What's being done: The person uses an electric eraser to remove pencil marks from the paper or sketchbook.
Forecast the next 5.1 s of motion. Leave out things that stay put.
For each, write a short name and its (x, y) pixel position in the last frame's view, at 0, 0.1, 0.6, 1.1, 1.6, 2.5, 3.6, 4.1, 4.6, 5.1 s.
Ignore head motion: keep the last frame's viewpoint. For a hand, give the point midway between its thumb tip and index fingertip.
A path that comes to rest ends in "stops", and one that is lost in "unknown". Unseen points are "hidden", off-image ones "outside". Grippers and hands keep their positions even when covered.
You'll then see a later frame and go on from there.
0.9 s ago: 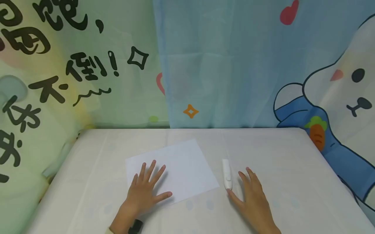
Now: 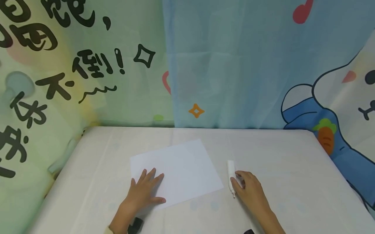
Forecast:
white electric eraser: (231, 176) (231, 176) (229, 174) (226, 175) (227, 175) (232, 163) (231, 159) (228, 153) (220, 146) (219, 146)
right hand: (243, 173) (242, 173) (240, 172) (238, 173) (238, 173) (238, 161) (235, 155) (232, 149) (226, 143) (225, 143)

